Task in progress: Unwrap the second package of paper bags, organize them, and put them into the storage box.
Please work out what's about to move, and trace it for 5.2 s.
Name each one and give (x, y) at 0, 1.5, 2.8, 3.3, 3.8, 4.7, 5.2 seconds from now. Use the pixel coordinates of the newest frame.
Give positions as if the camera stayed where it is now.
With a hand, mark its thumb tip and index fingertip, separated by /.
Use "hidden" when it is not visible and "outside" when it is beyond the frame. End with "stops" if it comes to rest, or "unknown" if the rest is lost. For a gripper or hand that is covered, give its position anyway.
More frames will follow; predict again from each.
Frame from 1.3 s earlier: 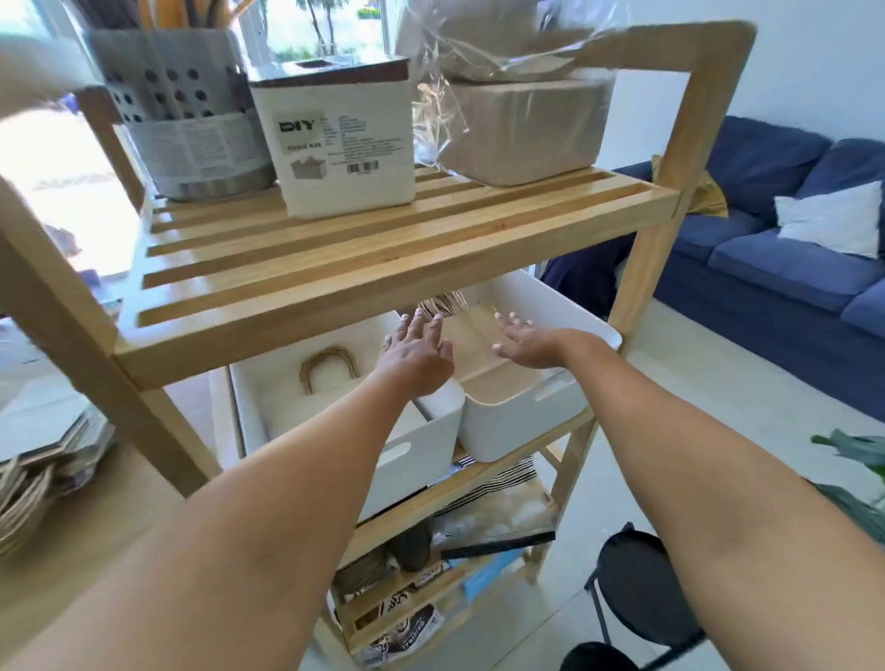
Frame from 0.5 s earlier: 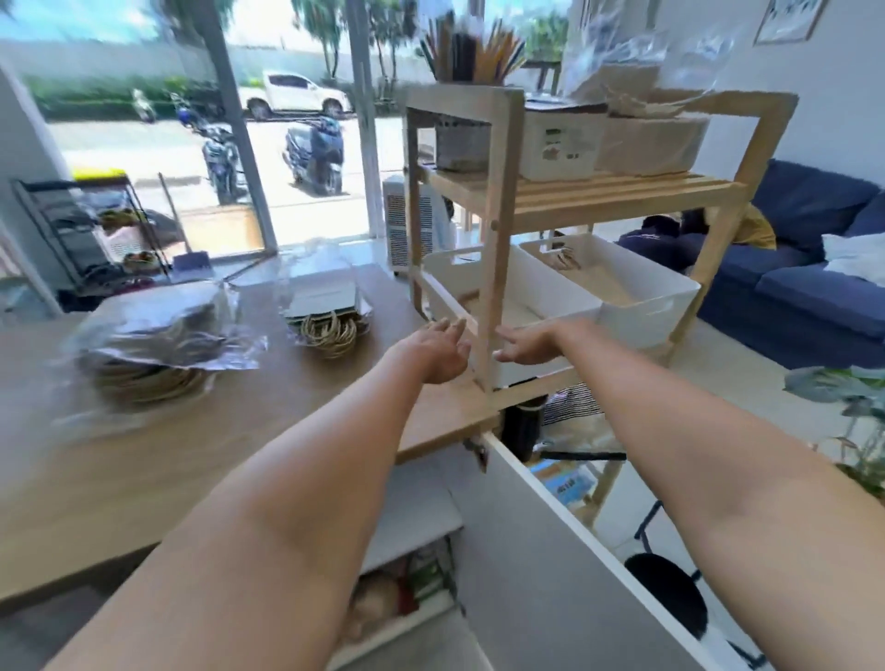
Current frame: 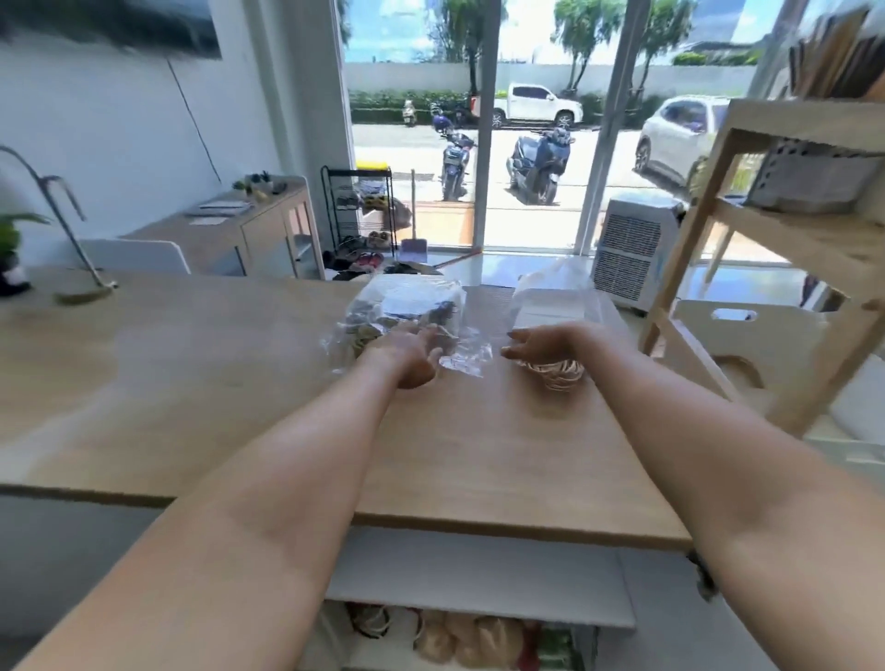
stack of brown paper bags: (404, 307) (404, 307) (397, 312) (410, 311) (443, 337) (511, 421) (517, 358)
wide plastic package of paper bags: (405, 315) (382, 300) (373, 301) (352, 294) (354, 311) (380, 305) (380, 305)
left hand: (441, 348)/(434, 319) (326, 270)/(331, 267) (327, 277)/(333, 281) (319, 270)/(325, 269) (349, 263)/(343, 274) (444, 377)/(430, 399) (438, 373)/(444, 362)
right hand: (504, 346)/(514, 331) (436, 270)/(449, 287) (398, 296)/(408, 307) (420, 304)/(421, 311) (475, 338)/(469, 342) (578, 433)/(568, 422) (584, 350)/(576, 310)

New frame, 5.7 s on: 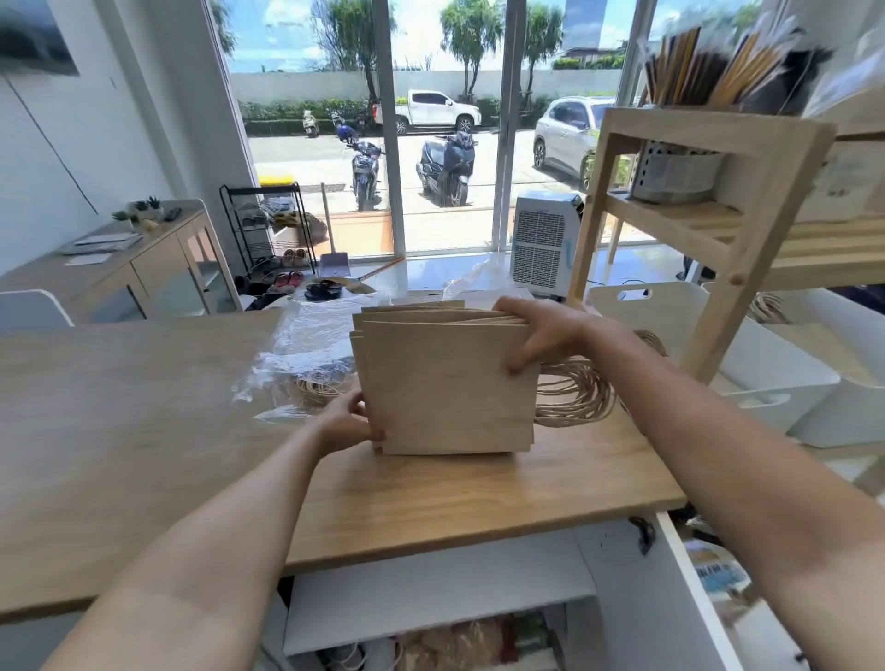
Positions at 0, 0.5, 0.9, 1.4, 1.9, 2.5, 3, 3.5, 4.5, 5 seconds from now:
stack of brown paper bags: (448, 382) (450, 402) (446, 405) (448, 414) (454, 422) (458, 417) (458, 420) (452, 401) (458, 373) (451, 383)
left hand: (384, 438)/(385, 404) (409, 393)/(395, 343) (401, 384)/(390, 348) (431, 398)/(430, 350) (427, 406)/(430, 365) (436, 398)/(432, 346) (434, 404)/(426, 360) (430, 395)/(426, 355) (440, 416)/(424, 384) (420, 408)/(415, 371)
right hand: (507, 366)/(493, 323) (480, 375)/(511, 287) (492, 388)/(505, 307) (498, 396)/(491, 336) (501, 377)/(509, 379) (500, 346)/(506, 369) (499, 343)/(494, 368) (561, 302)/(550, 313) (510, 367)/(525, 305) (493, 386)/(498, 347)

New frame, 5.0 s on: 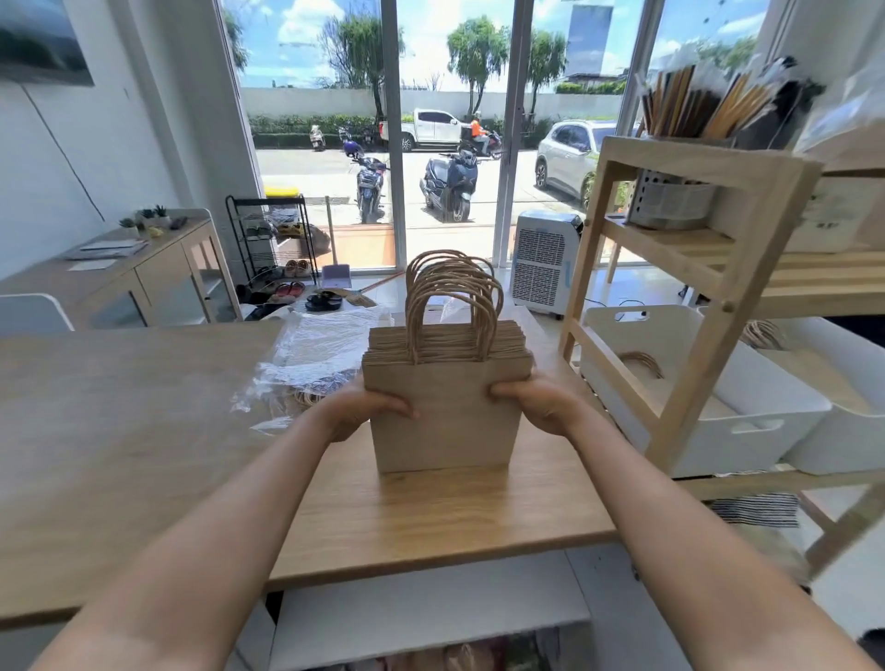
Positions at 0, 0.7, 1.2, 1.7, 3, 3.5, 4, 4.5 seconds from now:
stack of brown paper bags: (447, 398) (495, 413) (751, 542) outside hidden (683, 375) (675, 384) (674, 382)
left hand: (415, 422)/(412, 385) (451, 412)/(451, 386) (697, 512)/(692, 464) (849, 494)/(797, 475) unknown
right hand: (488, 403)/(494, 363) (544, 421)/(558, 374) (846, 583)/(880, 522) outside unknown

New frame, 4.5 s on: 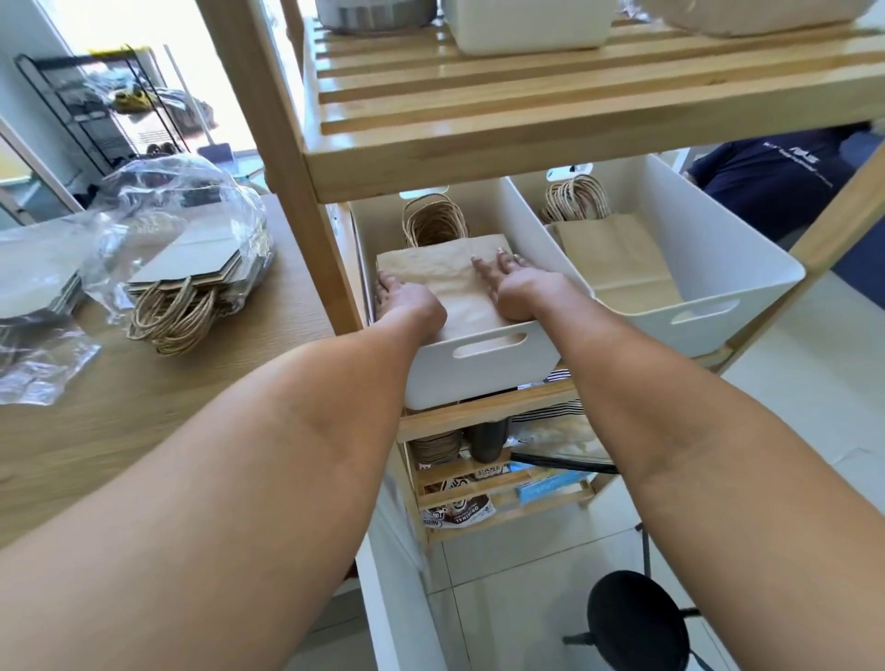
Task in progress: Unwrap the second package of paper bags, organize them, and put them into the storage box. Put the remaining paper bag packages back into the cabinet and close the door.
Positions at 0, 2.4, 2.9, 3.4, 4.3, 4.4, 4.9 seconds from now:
wide plastic package of paper bags: (35, 297) outside outside outside outside outside hidden
left hand: (421, 299)/(382, 279) outside outside outside outside outside outside
right hand: (495, 281)/(487, 251) (20, 285)/(21, 282) (81, 279)/(102, 290) (20, 274)/(56, 300) outside outside outside

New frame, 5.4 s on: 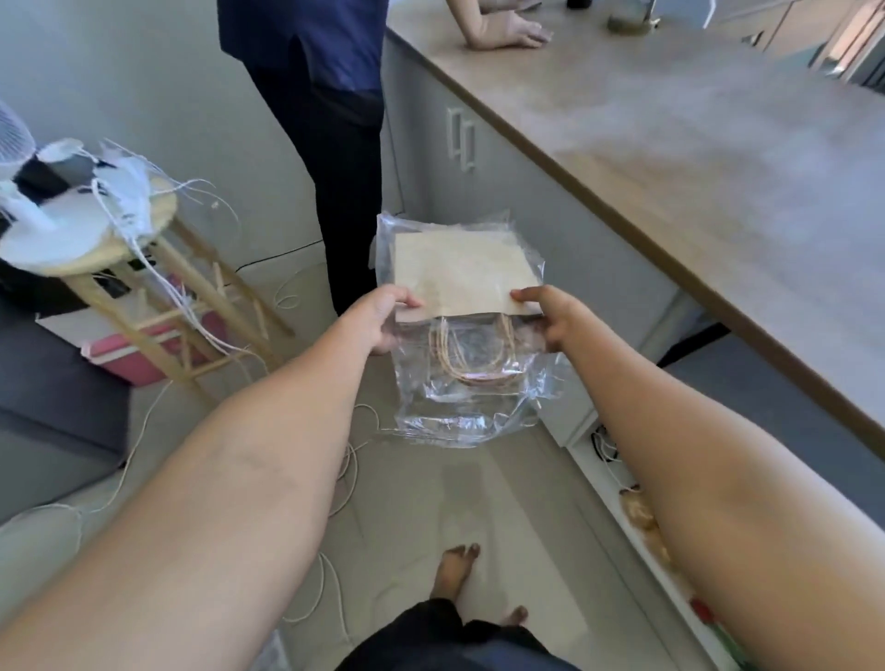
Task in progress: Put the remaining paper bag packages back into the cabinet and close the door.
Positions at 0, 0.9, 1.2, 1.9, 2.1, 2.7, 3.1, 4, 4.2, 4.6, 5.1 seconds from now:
wide plastic package of paper bags: (465, 311) (663, 522) (698, 496) (764, 439) (763, 436) (770, 451) stops
left hand: (421, 312)/(427, 312) (613, 490)/(621, 488) (662, 459)/(667, 454) (730, 410)/(728, 408) (746, 406)/(719, 386) (764, 458)/(745, 417) (864, 493)/(818, 456) outside outside outside outside
right hand: (506, 304)/(512, 311) (701, 558)/(710, 557) (731, 530)/(735, 529) (796, 468)/(807, 471) (803, 464)/(804, 466) (818, 525)/(845, 537) outside outside outside outside outside

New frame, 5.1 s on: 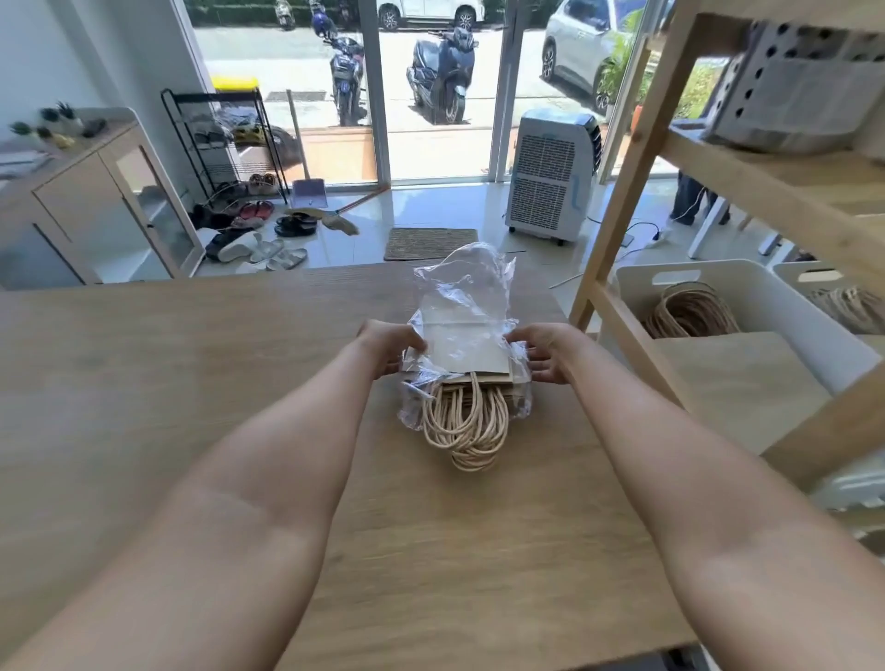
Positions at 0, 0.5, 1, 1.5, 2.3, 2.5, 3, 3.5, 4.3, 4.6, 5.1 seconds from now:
narrow plastic package of paper bags: (466, 357) (436, 481) outside outside outside outside (468, 624) (456, 627) stops
left hand: (427, 353)/(412, 341) (388, 454)/(378, 430) outside outside outside outside (420, 579)/(431, 573) (423, 570)/(424, 564) outside outside outside
right hand: (500, 346)/(512, 349) (495, 466)/(515, 463) outside outside outside outside (528, 554)/(509, 568) (524, 567)/(516, 562) outside outside outside

